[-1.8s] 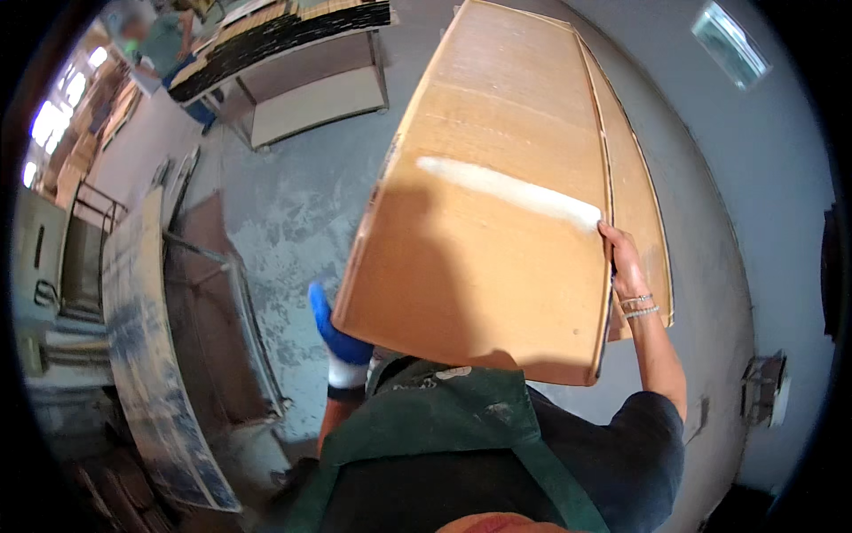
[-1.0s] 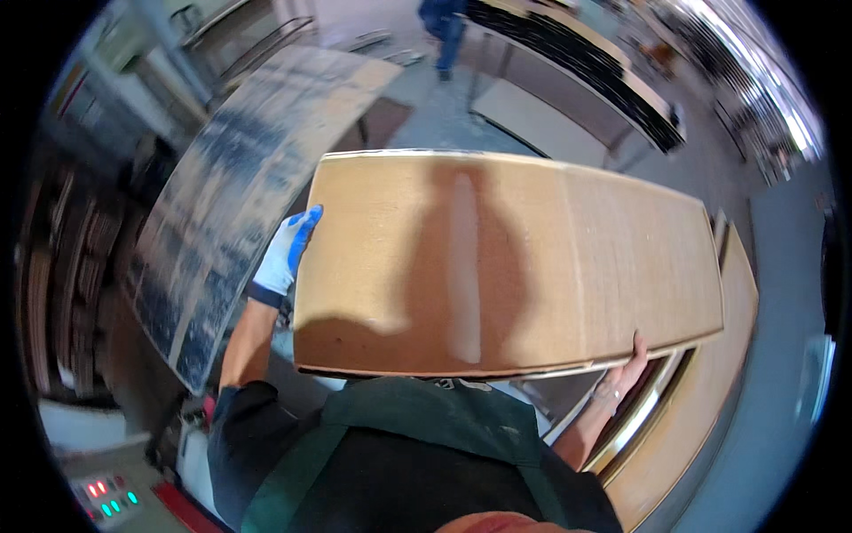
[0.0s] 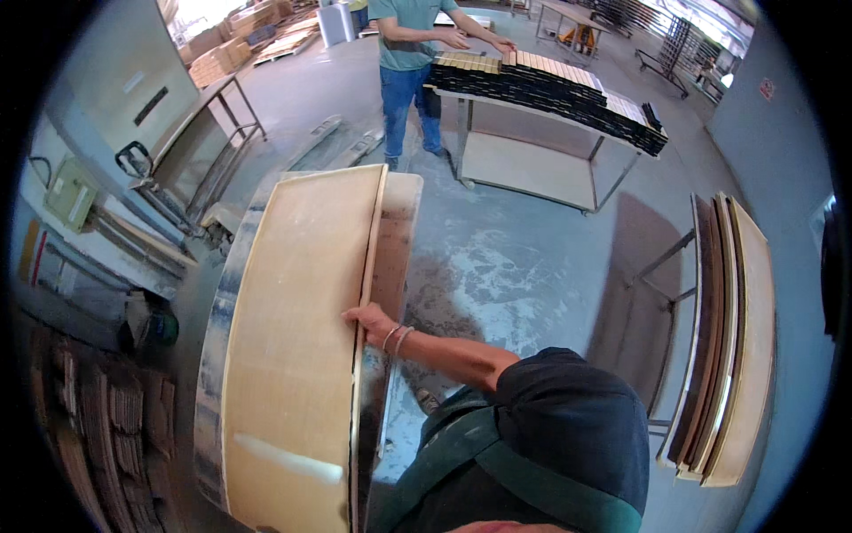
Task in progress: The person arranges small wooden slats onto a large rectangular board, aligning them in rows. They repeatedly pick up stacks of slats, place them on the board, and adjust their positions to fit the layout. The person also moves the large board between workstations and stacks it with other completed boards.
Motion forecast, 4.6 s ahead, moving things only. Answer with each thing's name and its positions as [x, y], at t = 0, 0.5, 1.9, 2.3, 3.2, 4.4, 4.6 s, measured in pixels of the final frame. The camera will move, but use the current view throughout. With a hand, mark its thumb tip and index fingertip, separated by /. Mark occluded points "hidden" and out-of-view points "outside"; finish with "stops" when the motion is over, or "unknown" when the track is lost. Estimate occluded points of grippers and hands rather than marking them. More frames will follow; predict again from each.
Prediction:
large rectangular wooden board: [301, 333] [518, 98] stops
black slat: hidden hidden [659, 111] [659, 111] [657, 111] [603, 87] [603, 87]
left hand: [263, 527]/[265, 531] [224, 432]/[223, 432] [594, 116]/[589, 119] [607, 108]/[599, 107] [602, 116]/[596, 119] [607, 117]/[592, 104] [610, 113]/[592, 103]
right hand: [343, 313]/[346, 318] [412, 297]/[423, 306] [614, 114]/[614, 115] [604, 109]/[601, 105] [655, 114]/[660, 117] [604, 96]/[603, 99] [604, 96]/[602, 99]

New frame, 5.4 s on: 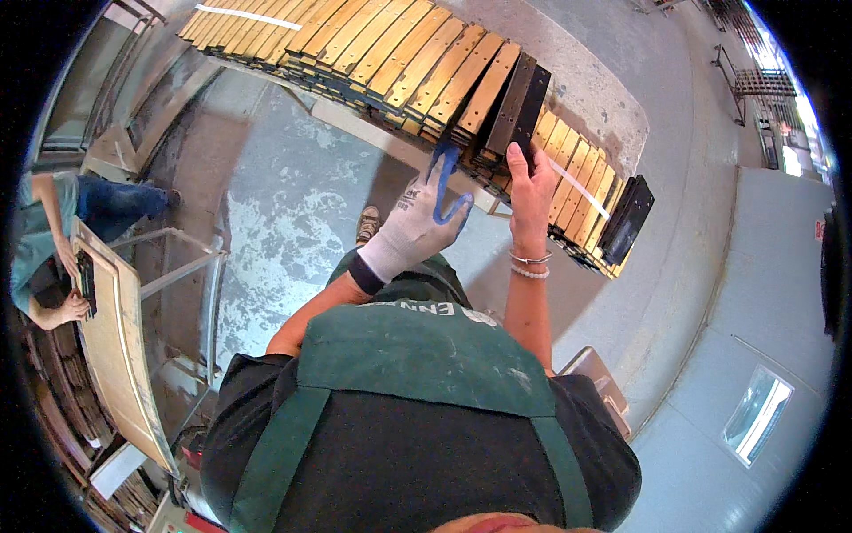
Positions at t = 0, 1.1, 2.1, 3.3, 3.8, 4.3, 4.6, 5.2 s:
black slat: [531, 109] [525, 133] [522, 221] [136, 430] [139, 441] [138, 435] [140, 440] [113, 422]
stack of yellow and dark slats: [506, 104] [503, 132] [493, 218] [141, 440] [144, 445] [144, 434] [143, 443] [119, 420]
left hand: [468, 205]/[449, 152] [436, 208]/[437, 156] [469, 280]/[471, 239] [156, 437]/[156, 424] [149, 432]/[150, 425] [144, 429]/[142, 418] [148, 443]/[147, 438] [142, 441]/[138, 437]
right hand: [514, 143]/[512, 144] [510, 167]/[505, 182] [500, 240]/[501, 228] [146, 435]/[153, 427] [144, 439]/[149, 429] [141, 432]/[139, 421] [148, 429]/[134, 433] [123, 411]/[109, 413]

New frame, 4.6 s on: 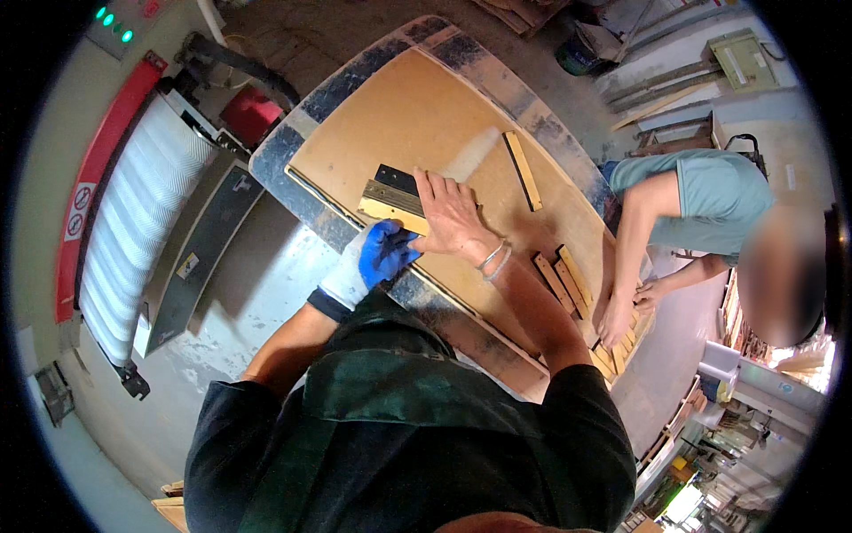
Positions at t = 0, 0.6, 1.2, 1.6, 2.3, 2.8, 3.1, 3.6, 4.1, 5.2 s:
black slat: [405, 183] [451, 69] [454, 65] [419, 104] [393, 130] [483, 114] [503, 156] [492, 167] [367, 174] [484, 174]
stack of yellow and dark slats: [402, 203] [443, 88] [448, 94] [413, 125] [387, 152] [408, 158] [400, 174] [412, 169] [359, 194] [464, 183]
left hand: [404, 243]/[408, 229] [407, 197]/[410, 175] [404, 205]/[414, 182] [402, 210]/[413, 183] [405, 249]/[414, 226] [420, 184]/[420, 145] [403, 209]/[409, 166] [395, 203]/[399, 142] [289, 159]/[267, 139] [349, 219]/[347, 192]
right hand: [419, 235]/[423, 165] [448, 114]/[464, 66] [453, 109]/[468, 62] [425, 150]/[434, 96] [397, 179]/[406, 124] [448, 149]/[452, 126] [463, 188]/[476, 176] [458, 198]/[470, 180] [356, 216]/[384, 165] [458, 200]/[492, 163]

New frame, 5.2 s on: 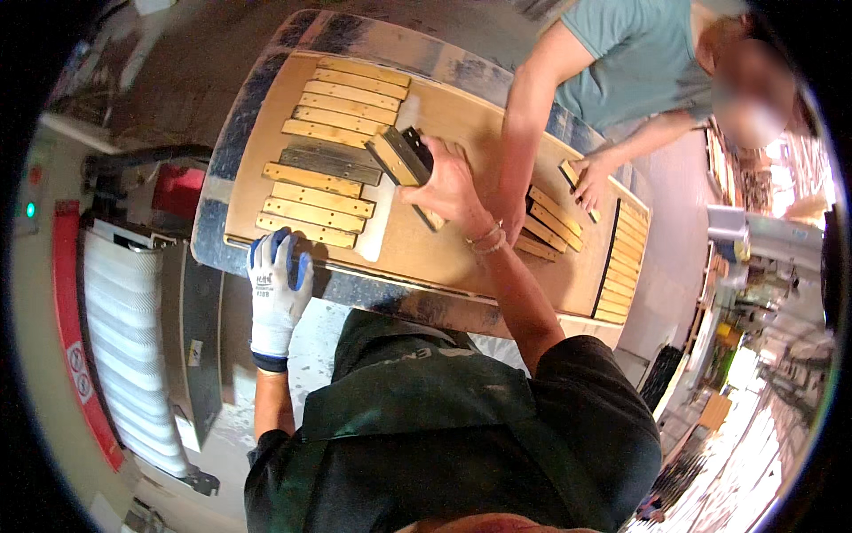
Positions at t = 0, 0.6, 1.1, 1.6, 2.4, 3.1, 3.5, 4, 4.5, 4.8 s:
black slat: [419, 149] [466, 108] stops
stack of yellow and dark slats: [403, 167] [330, 171] stops
left hand: [305, 261]/[291, 236] [306, 263]/[289, 237] [292, 248]/[282, 220] [589, 380]/[593, 364] [612, 468]/[624, 459] [610, 470]/[622, 459] [612, 471]/[621, 462] [612, 475]/[616, 467] [614, 468]/[627, 470] [612, 462]/[619, 457]
right hand: [402, 190]/[422, 137] [445, 129]/[440, 98] [437, 185]/[458, 145] [611, 432]/[618, 429] [612, 481]/[610, 476] [617, 469]/[615, 464] [619, 470]/[615, 465] [621, 476]/[614, 470] [620, 470]/[608, 465] [616, 467]/[605, 464]

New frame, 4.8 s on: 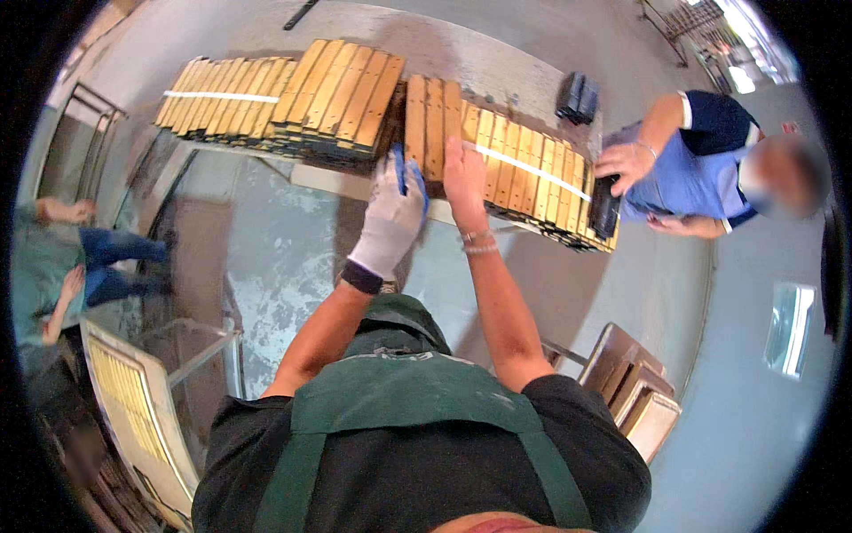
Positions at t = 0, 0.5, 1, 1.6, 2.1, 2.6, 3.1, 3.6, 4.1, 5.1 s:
stack of yellow wooden slats: [434, 131] [431, 170] [220, 335] [175, 502] [173, 499] [160, 490] [162, 493] [171, 505] stops
left hand: [409, 180]/[398, 155] [436, 218]/[421, 204] [271, 375]/[242, 353] [182, 498]/[182, 494] [176, 498]/[177, 492] [166, 491]/[164, 484] [181, 507]/[176, 495] [190, 515]/[183, 503] [197, 521]/[191, 511] [187, 503]/[170, 499]
right hand: [450, 139]/[447, 162] [468, 197]/[470, 181] [289, 313]/[284, 287] [164, 491]/[172, 487] [168, 487]/[167, 477] [159, 488]/[153, 477] [165, 482]/[150, 490] [175, 492]/[160, 500] [184, 500]/[168, 503] [170, 496]/[155, 480]

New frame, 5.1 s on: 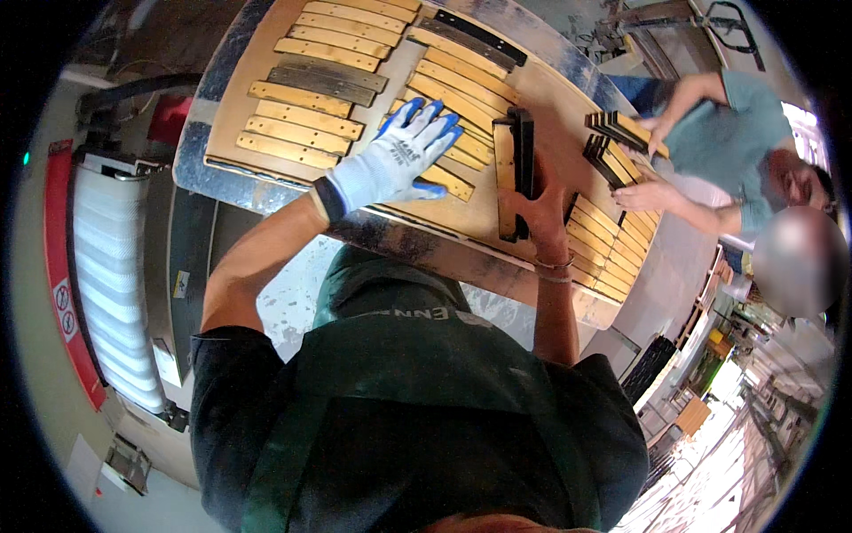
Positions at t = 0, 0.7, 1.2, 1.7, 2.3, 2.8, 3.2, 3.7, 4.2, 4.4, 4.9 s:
left hand: [443, 188]/[457, 130] [427, 175]/[441, 146] [442, 163]/[459, 114] [421, 182]/[443, 156] [460, 242]/[476, 204] [455, 209]/[471, 182] [454, 223]/[470, 182] [466, 255]/[486, 221] [480, 238]/[493, 216] [469, 260]/[484, 231] [478, 249]/[504, 224]
right hand: [498, 190]/[520, 148] [502, 209]/[526, 172] [506, 216]/[523, 176] [513, 219]/[515, 197] [515, 212]/[508, 197] [500, 225]/[525, 179] [494, 236]/[522, 191] [516, 199]/[531, 169] [527, 194]/[527, 166] [532, 200]/[531, 175] [534, 180]/[536, 163]

